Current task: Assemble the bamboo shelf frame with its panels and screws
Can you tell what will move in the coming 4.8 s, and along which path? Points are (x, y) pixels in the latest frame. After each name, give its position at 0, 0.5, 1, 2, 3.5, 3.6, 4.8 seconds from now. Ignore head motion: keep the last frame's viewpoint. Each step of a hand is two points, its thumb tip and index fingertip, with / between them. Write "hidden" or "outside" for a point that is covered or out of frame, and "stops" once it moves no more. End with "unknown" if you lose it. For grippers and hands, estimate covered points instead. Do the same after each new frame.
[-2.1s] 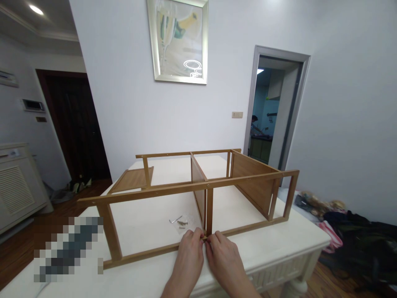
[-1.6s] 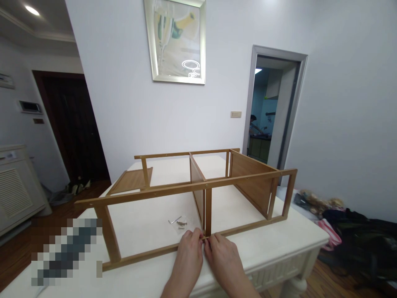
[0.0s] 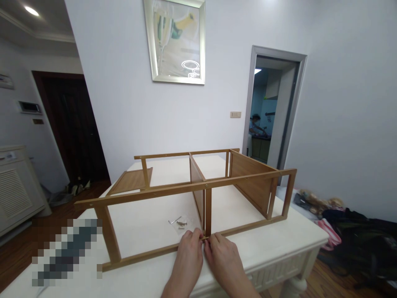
silver hex key: (175, 220) (175, 220) (175, 220) (175, 220) (174, 209) (180, 213) (205, 239)
left hand: (197, 238)/(204, 241) (196, 239)/(204, 240) (195, 239)/(203, 241) (194, 240)/(201, 242) (166, 213)/(171, 215) (172, 216)/(176, 218) (204, 238)/(206, 238)
right hand: (211, 240)/(209, 245) (210, 240)/(208, 244) (210, 239)/(209, 246) (212, 239)/(211, 248) (213, 234)/(213, 243) (213, 234)/(213, 243) (209, 246)/(206, 237)

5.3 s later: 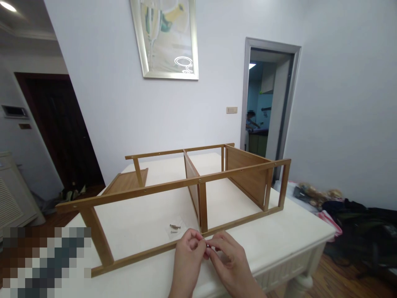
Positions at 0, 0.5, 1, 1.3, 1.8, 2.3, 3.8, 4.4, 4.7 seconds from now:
small metal screw: hidden (203, 236) (203, 235) (203, 236) (202, 235) (202, 235) (200, 229) (199, 229) (201, 226)
left hand: (206, 239)/(202, 241) (198, 257)/(202, 254) (199, 259)/(203, 251) (199, 260)/(204, 253) (190, 241)/(197, 234) (194, 234)/(199, 237) (192, 229)/(197, 231) (195, 233)/(201, 230) (199, 247)/(197, 239)
right hand: (211, 248)/(204, 246) (213, 249)/(212, 255) (213, 253)/(211, 259) (211, 253)/(210, 261) (211, 253)/(209, 261) (210, 250)/(207, 256) (216, 230)/(211, 234) stops

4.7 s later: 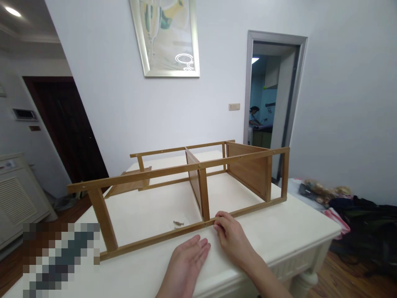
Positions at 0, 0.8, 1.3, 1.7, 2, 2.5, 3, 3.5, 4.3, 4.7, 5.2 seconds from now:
silver hex key: hidden (213, 227) (210, 233) stops
left hand: (202, 243)/(200, 236) (192, 235)/(195, 226) (196, 237)/(197, 227) (197, 237)/(198, 229) (198, 237)/(198, 228) (198, 237)/(198, 230) (196, 235)/(198, 228) stops
right hand: (220, 224)/(214, 230) (216, 241)/(212, 238) (215, 242)/(210, 242) (217, 241)/(212, 242) (218, 244)/(208, 239) (215, 242)/(208, 244) (214, 243)/(208, 236) (214, 243)/(210, 235) (218, 241)/(215, 242) (217, 244)/(214, 242) (217, 241)/(217, 247)

